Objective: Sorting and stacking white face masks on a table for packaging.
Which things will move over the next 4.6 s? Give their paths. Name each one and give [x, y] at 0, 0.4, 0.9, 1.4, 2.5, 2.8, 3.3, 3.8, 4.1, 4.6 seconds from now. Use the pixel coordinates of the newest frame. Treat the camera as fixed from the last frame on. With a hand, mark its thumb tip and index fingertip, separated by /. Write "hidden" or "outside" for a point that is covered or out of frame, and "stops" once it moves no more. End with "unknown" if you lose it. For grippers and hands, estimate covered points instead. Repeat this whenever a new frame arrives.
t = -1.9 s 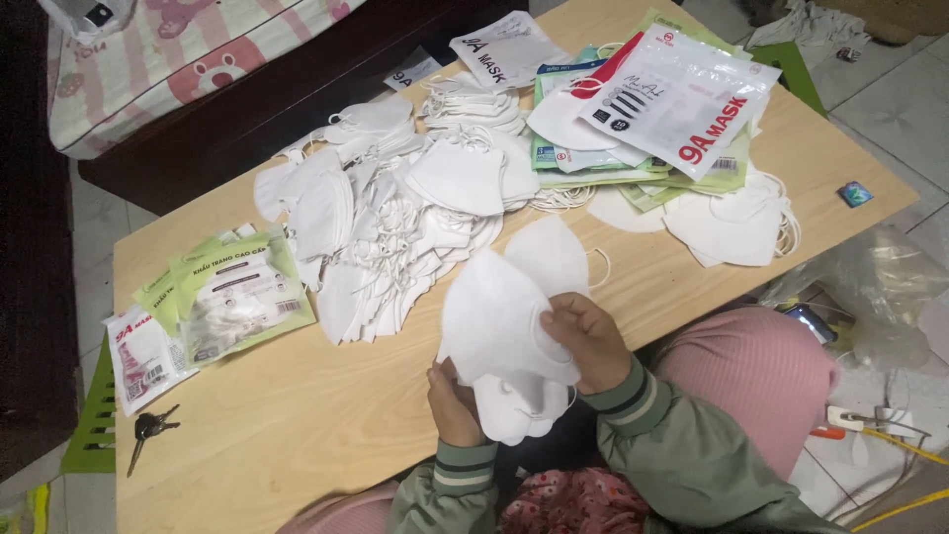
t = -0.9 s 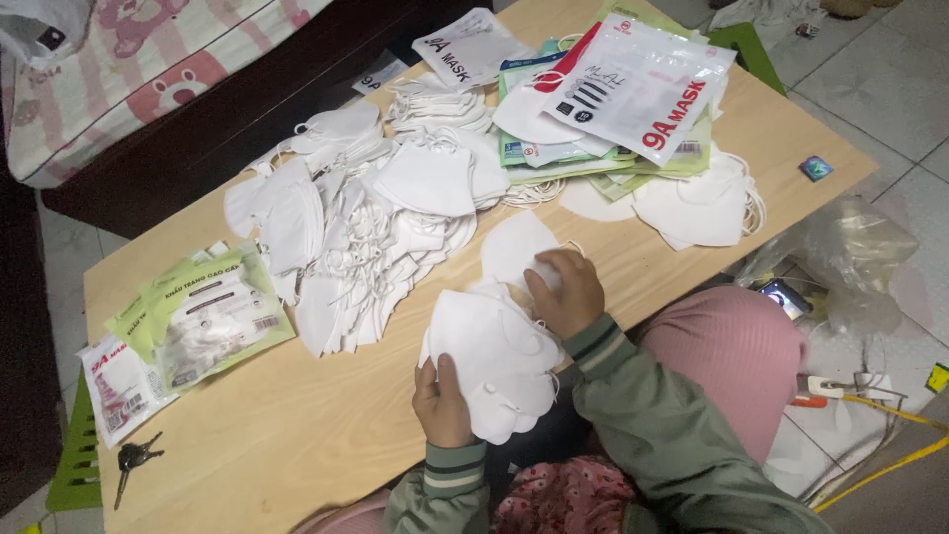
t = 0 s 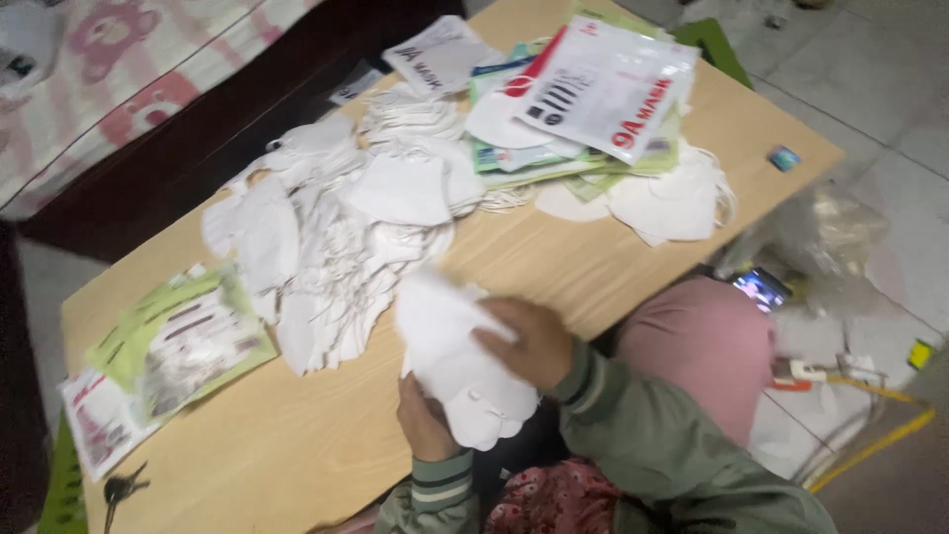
stack of white face masks: [460, 363] [423, 352] [332, 368] [435, 361] [452, 353] [452, 363] [441, 362] [446, 365] [443, 363] [433, 357]
loose pile of white face masks: [487, 399] [487, 399] [484, 322] [542, 260] [394, 299] stops
white face mask: hidden hidden hidden hidden hidden hidden [535, 230] [517, 238] [482, 279] [441, 366]
left hand: [409, 382]/[431, 365] [408, 378]/[399, 365] [397, 369]/[396, 361] [405, 381]/[408, 371] [403, 366]/[413, 352] [412, 364]/[414, 354] [413, 373]/[404, 356] [413, 371]/[412, 355] [407, 366]/[408, 352] [395, 368]/[401, 351]
right hand: [481, 336]/[479, 305] [471, 356]/[473, 316] [461, 388]/[443, 375] [524, 232]/[515, 199] [447, 305]/[438, 286] [477, 258]/[465, 239] [554, 220]/[547, 183] [527, 197]/[525, 187] [492, 249]/[487, 245] [435, 354]/[420, 328]

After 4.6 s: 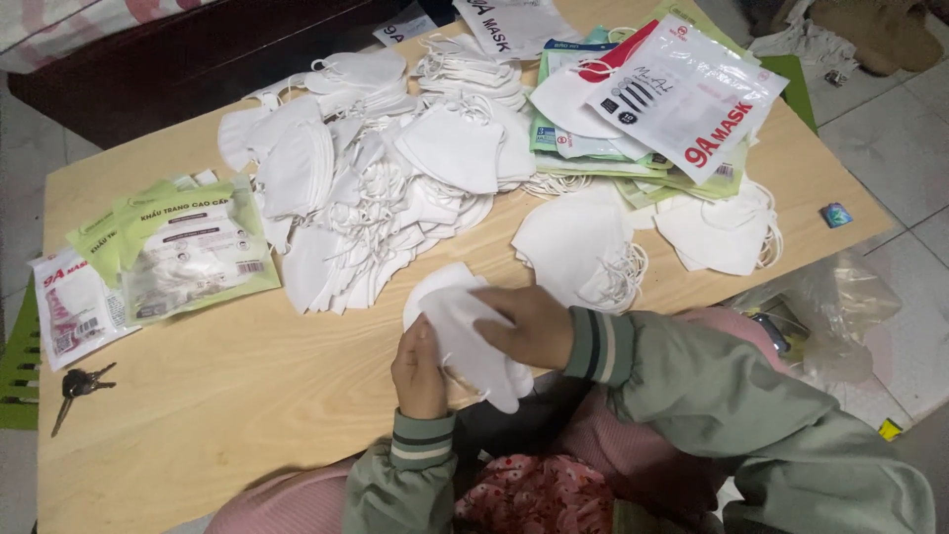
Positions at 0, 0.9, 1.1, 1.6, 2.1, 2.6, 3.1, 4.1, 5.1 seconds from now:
stack of white face masks: [463, 329] [474, 340] [476, 345] [479, 348] [464, 331] [468, 333] [469, 336] [475, 338] [478, 341]
white face mask: [474, 341] [441, 361] [451, 362] [461, 345] hidden hidden hidden hidden hidden
left hand: [424, 330]/[429, 315] [401, 334]/[434, 310] [395, 333]/[434, 310] [387, 334]/[438, 316] [423, 329]/[419, 317] [430, 332]/[423, 312] [430, 329]/[429, 313] [433, 329]/[424, 308] [442, 330]/[416, 304]
right hand: [480, 328]/[468, 298] [476, 341]/[463, 289] [471, 344]/[462, 294] [496, 296]/[493, 283] [542, 277]/[542, 232] [544, 275]/[533, 234] [544, 265]/[525, 229] [571, 257]/[570, 251] [568, 280]/[562, 235]

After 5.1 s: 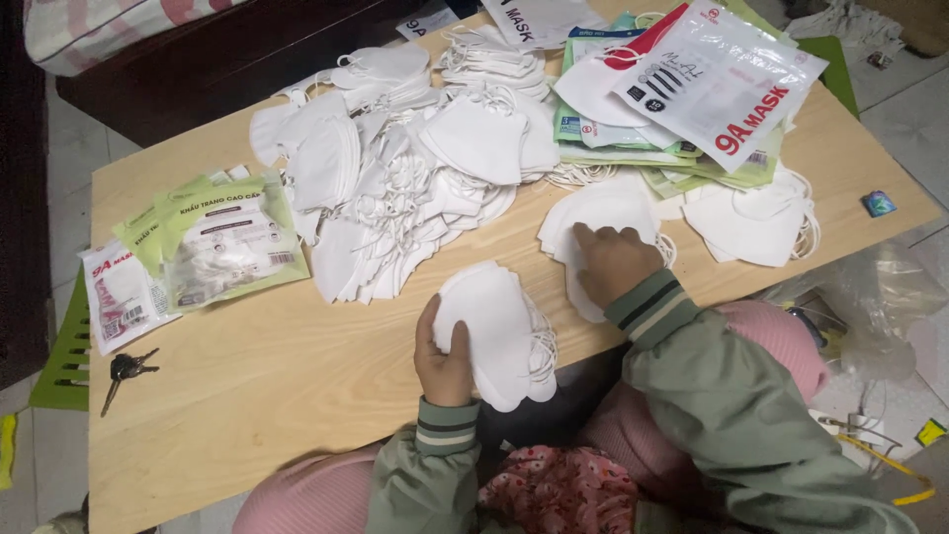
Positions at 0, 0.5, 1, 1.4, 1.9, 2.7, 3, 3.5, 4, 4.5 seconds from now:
white face mask: hidden hidden hidden hidden hidden hidden [595, 243] [495, 327] hidden hidden
white face mask: hidden hidden hidden hidden hidden hidden hidden hidden [604, 234] [533, 257]
left hand: [460, 322]/[434, 296] [462, 325]/[466, 308] [446, 321]/[464, 304] [463, 329]/[455, 310] [465, 329]/[465, 307] [458, 325]/[428, 294] [462, 326]/[465, 306] stops
right hand: [586, 272]/[580, 226] [597, 260]/[584, 229] [509, 319]/[481, 286] [546, 274]/[544, 253] [569, 267]/[562, 240] [588, 274]/[596, 246] [605, 258]/[600, 235] [492, 347]/[481, 314] [567, 295]/[575, 262] [549, 306]/[540, 268]

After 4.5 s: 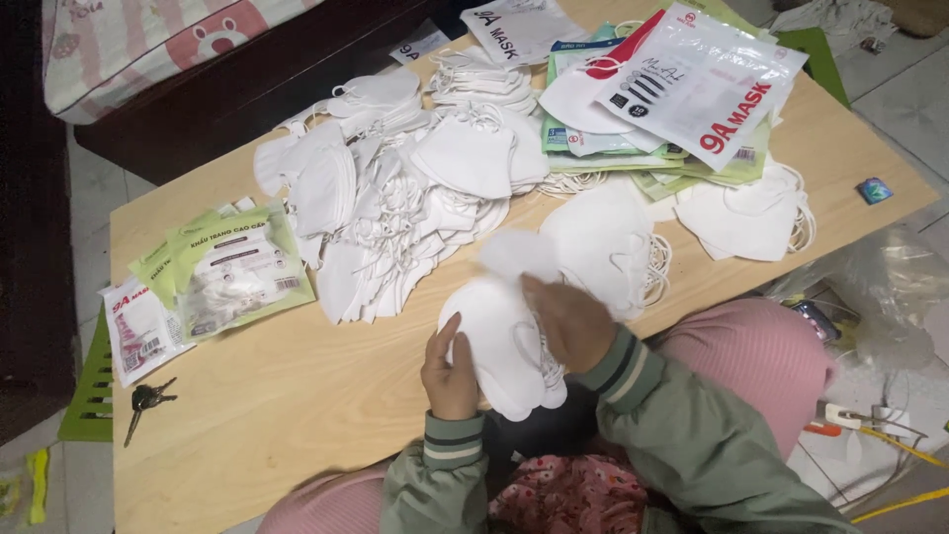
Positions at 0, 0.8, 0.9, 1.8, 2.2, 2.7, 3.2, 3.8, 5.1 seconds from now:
white face mask: hidden hidden hidden hidden [603, 228] [515, 301] hidden hidden hidden
white face mask: hidden hidden hidden hidden hidden hidden [598, 234] [556, 259] hidden
left hand: [462, 338]/[459, 317] [462, 338]/[402, 317] [463, 338]/[410, 313] [460, 343]/[406, 320] [465, 338]/[415, 312] [454, 340]/[464, 325] [448, 343]/[456, 341] [463, 345]/[451, 318] [461, 342]/[460, 330]
right hand: [542, 311]/[529, 275] [586, 279]/[589, 256] [589, 277]/[589, 260] [551, 280]/[552, 257] [588, 269]/[585, 261] [523, 328]/[515, 320] [555, 291]/[564, 257] [567, 280]/[561, 252] [572, 267]/[575, 261]

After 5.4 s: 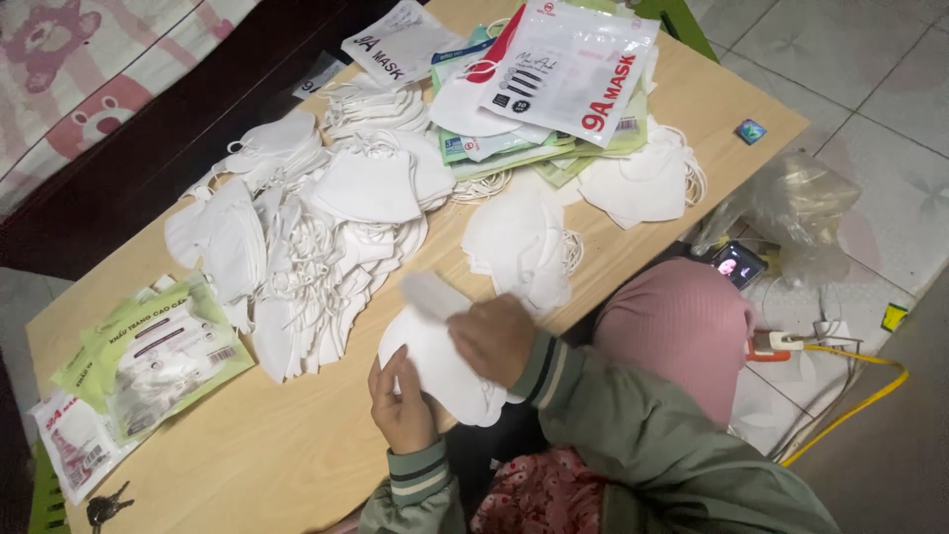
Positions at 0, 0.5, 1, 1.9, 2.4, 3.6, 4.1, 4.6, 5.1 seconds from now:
stack of white face masks: [445, 363] [449, 353] [452, 353] [454, 353] [433, 349] [449, 352] [452, 353] [436, 347] [452, 352]
white face mask: hidden hidden [511, 233] [498, 235] [431, 345] hidden hidden hidden hidden
left hand: [408, 368]/[408, 352] [385, 375]/[394, 353] [401, 368]/[402, 353] [410, 367]/[384, 347] [401, 369]/[395, 353] [408, 368]/[400, 352] [418, 369]/[358, 354] [405, 369]/[394, 354] [404, 372]/[400, 353]
right hand: [459, 333]/[459, 333] [469, 301]/[466, 289] [502, 288]/[504, 255] [493, 277]/[490, 265] [445, 393]/[444, 371] [523, 281]/[522, 265] [518, 274]/[509, 261] [442, 386]/[433, 384] [516, 285]/[513, 265]

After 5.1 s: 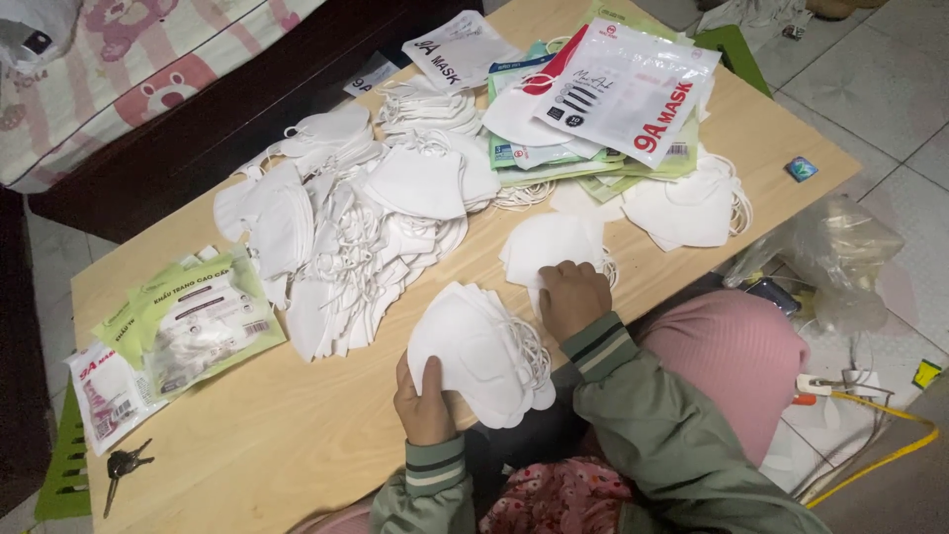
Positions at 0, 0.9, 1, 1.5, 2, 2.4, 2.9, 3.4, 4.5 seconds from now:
white face mask: hidden hidden hidden hidden hidden hidden [541, 257] [472, 337] hidden
right hand: [547, 293]/[546, 274] [489, 331]/[479, 319] [518, 305]/[516, 291] [537, 299]/[534, 289] [536, 304]/[534, 275] [536, 295]/[548, 250] [549, 281]/[548, 275] [502, 338]/[493, 326] [530, 290]/[526, 280]

